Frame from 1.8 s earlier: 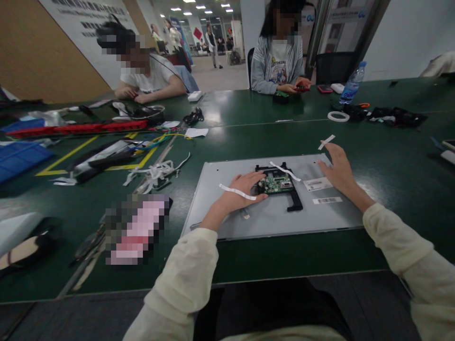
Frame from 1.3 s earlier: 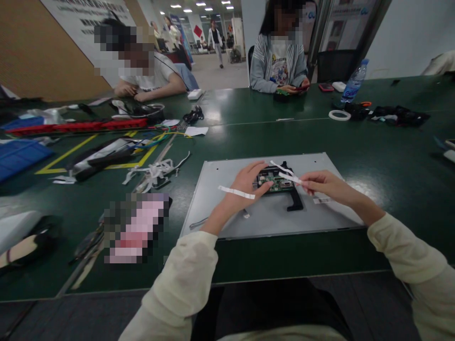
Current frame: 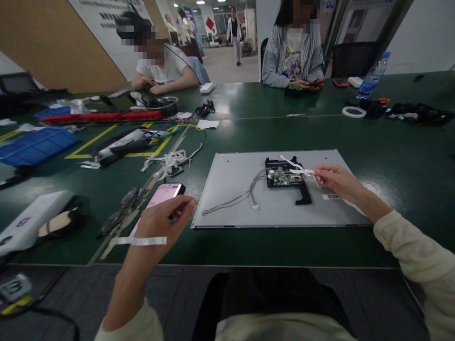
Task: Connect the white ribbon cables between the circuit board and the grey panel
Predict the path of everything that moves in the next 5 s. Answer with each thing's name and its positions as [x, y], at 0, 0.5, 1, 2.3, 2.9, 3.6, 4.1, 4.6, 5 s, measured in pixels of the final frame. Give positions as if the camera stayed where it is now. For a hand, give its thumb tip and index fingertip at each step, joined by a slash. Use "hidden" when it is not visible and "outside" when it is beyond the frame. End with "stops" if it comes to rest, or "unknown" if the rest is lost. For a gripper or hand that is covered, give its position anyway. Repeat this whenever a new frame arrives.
white ribbon strip: [301, 171] [302, 181] [305, 183] [303, 187] [307, 191] stops
white ribbon strip: [141, 241] [269, 179] [271, 191] [276, 196] [278, 188] [260, 162] [249, 177] [246, 181] [246, 180]
grey wire cable: [238, 199] [238, 199] [238, 199] [238, 199] [238, 199] [249, 187] [242, 187] stops
left hand: [196, 206]/[197, 206] [297, 166]/[298, 168] [295, 183]/[299, 178] [288, 191]/[290, 183] [290, 190]/[291, 184] [252, 193]/[257, 181] [244, 191]/[248, 188] [238, 190]/[248, 189] [241, 191]/[253, 185]
right hand: [315, 172]/[312, 175] [312, 180]/[311, 182] [308, 180]/[302, 178] [312, 187]/[308, 177] [307, 197]/[297, 195] [274, 171]/[270, 169] [262, 186]/[258, 184] [258, 194]/[256, 193] [259, 195]/[255, 192]

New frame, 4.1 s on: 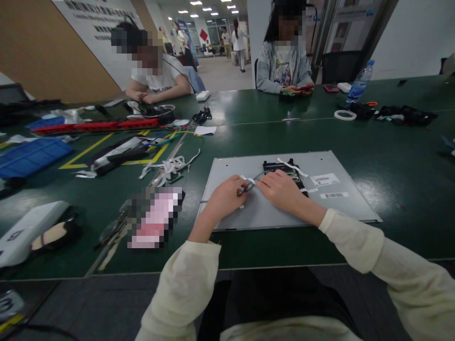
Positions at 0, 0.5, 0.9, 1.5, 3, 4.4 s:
grey flat panel: [281, 191] [281, 191] [281, 191] [281, 191] [288, 192] [370, 166]
white ribbon strip: [249, 180] [246, 183] [246, 183] [246, 185] [365, 132] [365, 132]
grey wire cable: [243, 189] [241, 191] [241, 191] [240, 191] [358, 130] [358, 130]
left hand: [244, 193]/[248, 191] [239, 193]/[248, 191] [241, 194]/[253, 187] [243, 189]/[246, 176] [234, 175]/[231, 159] [250, 168]/[254, 166]
right hand: [262, 187]/[258, 186] [259, 196]/[257, 195] [259, 197]/[255, 194] [257, 231]/[246, 199] [259, 241]/[242, 227] [313, 148]/[315, 140]

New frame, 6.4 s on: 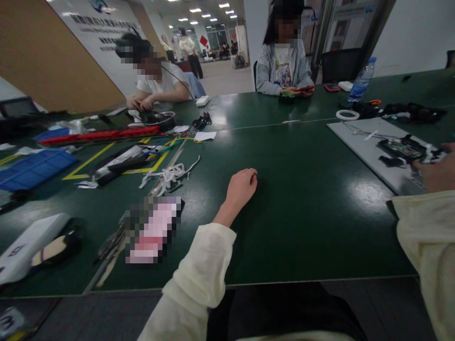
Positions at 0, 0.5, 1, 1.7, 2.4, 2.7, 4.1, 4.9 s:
circuit board in black bracket: hidden hidden [379, 129] [289, 185] [286, 188] stops
white ribbon strip: [429, 155] [429, 155] [429, 155] [429, 155] [429, 155] [429, 155] [251, 197] [253, 195]
left hand: [255, 177]/[259, 175] [255, 177]/[259, 176] [255, 177]/[259, 176] [280, 193]/[280, 169] [282, 199]/[281, 178] [282, 199]/[281, 177] [272, 201]/[277, 182] [282, 200]/[279, 179]

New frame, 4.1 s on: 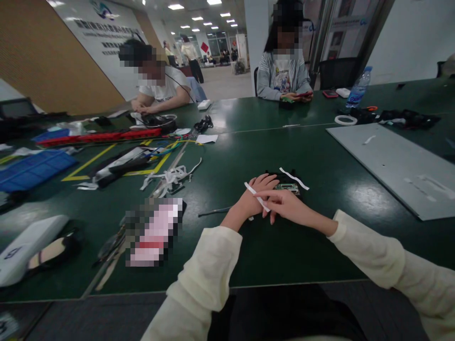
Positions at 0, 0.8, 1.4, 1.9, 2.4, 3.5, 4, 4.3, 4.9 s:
grey flat panel: [402, 165] [402, 165] [402, 165] [402, 165] [402, 165] [402, 165] [398, 163] [395, 167] [362, 174]
white ribbon strip: [257, 197] [257, 197] [255, 198] [254, 197] [255, 198] [256, 197] [255, 196] [254, 195] [250, 190]
white ribbon strip: [370, 139] [368, 137] [367, 136] [369, 129] [263, 160] [250, 201] [249, 201] [248, 200] [244, 195]
left hand: [274, 203]/[279, 184] [284, 202]/[280, 181] [282, 204]/[279, 182] [281, 203]/[279, 182] [282, 204]/[279, 183] [282, 204]/[280, 186] [279, 203]/[276, 185] [279, 201]/[275, 184] [276, 194]/[272, 178]
right hand: [262, 205]/[252, 197] [357, 128]/[354, 126] [371, 128]/[371, 127] [373, 124]/[372, 123] [281, 168]/[274, 169] [330, 151]/[331, 142] [357, 158]/[364, 156] [351, 162]/[359, 158] [324, 185]/[323, 171]

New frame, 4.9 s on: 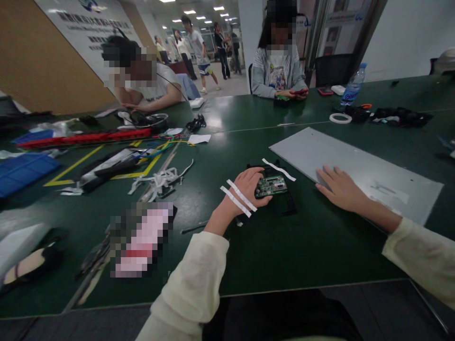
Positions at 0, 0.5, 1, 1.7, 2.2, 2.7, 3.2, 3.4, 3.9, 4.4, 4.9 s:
grey flat panel: [357, 176] [327, 185] [290, 200] [277, 201] stops
circuit board in black bracket: [272, 186] [267, 175] [270, 177] [276, 188] [276, 188] [275, 190] [275, 190] [275, 190] [275, 190] [280, 186] [283, 186]
white ribbon strip: [242, 195] [234, 190] [236, 191] [250, 199] [236, 189] [210, 194] [169, 242] [166, 245] [217, 208] [254, 184] [258, 190]
white ribbon strip: [235, 201] [228, 197] [229, 197] [245, 204] [230, 196] [204, 200] [158, 254] [156, 258] [205, 218] [249, 187] [253, 193]
grey wire cable: [196, 226] [196, 226] [196, 226] [196, 226] [196, 226] [233, 210] [228, 218] [228, 217] [224, 219] stops
left hand: [270, 197]/[266, 181] [263, 189]/[259, 171] [266, 189]/[263, 172] [275, 201]/[273, 184] [261, 183]/[256, 175] [238, 187]/[235, 188] [199, 232]/[199, 227] [194, 236]/[195, 239] [247, 201]/[244, 185] [282, 197]/[273, 173] [287, 197]/[276, 172]
right hand: [319, 187]/[318, 172] [308, 216]/[296, 194] [298, 243]/[276, 224] [299, 256]/[283, 251] [297, 253]/[284, 249] [295, 252]/[279, 246] [293, 248]/[279, 245] [293, 248]/[280, 245] [293, 247]/[278, 242] stops

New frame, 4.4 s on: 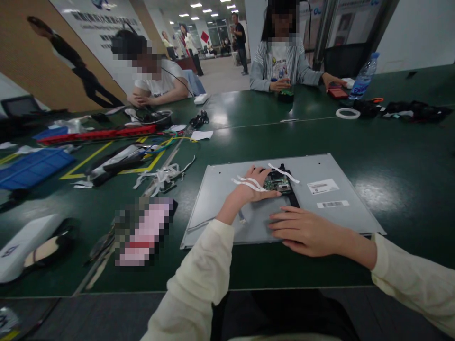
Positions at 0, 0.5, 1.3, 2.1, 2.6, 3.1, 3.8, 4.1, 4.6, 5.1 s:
white ribbon strip: [252, 182] [256, 187] [262, 188] [264, 183] [265, 182] [264, 182] [263, 184] [266, 190] [270, 192] [293, 191]
white ribbon strip: [247, 185] [251, 190] [257, 193] [258, 187] [260, 185] [259, 185] [258, 189] [262, 196] [266, 201] [250, 194]
left hand: [280, 195]/[272, 171] [285, 196]/[275, 170] [280, 182]/[281, 170] [284, 176]/[286, 170] [286, 178]/[285, 169] [285, 178]/[287, 171] [284, 176]/[283, 168] [283, 178]/[284, 169] [283, 179]/[285, 170] [266, 169]/[270, 160]
right hand: [286, 244]/[272, 240] [286, 247]/[270, 240] [308, 184]/[295, 177] [306, 183]/[298, 182] [305, 185]/[297, 185] [306, 188]/[296, 188] [313, 172]/[306, 175] [304, 181]/[297, 184] [288, 203]/[287, 207] [311, 185]/[315, 191]

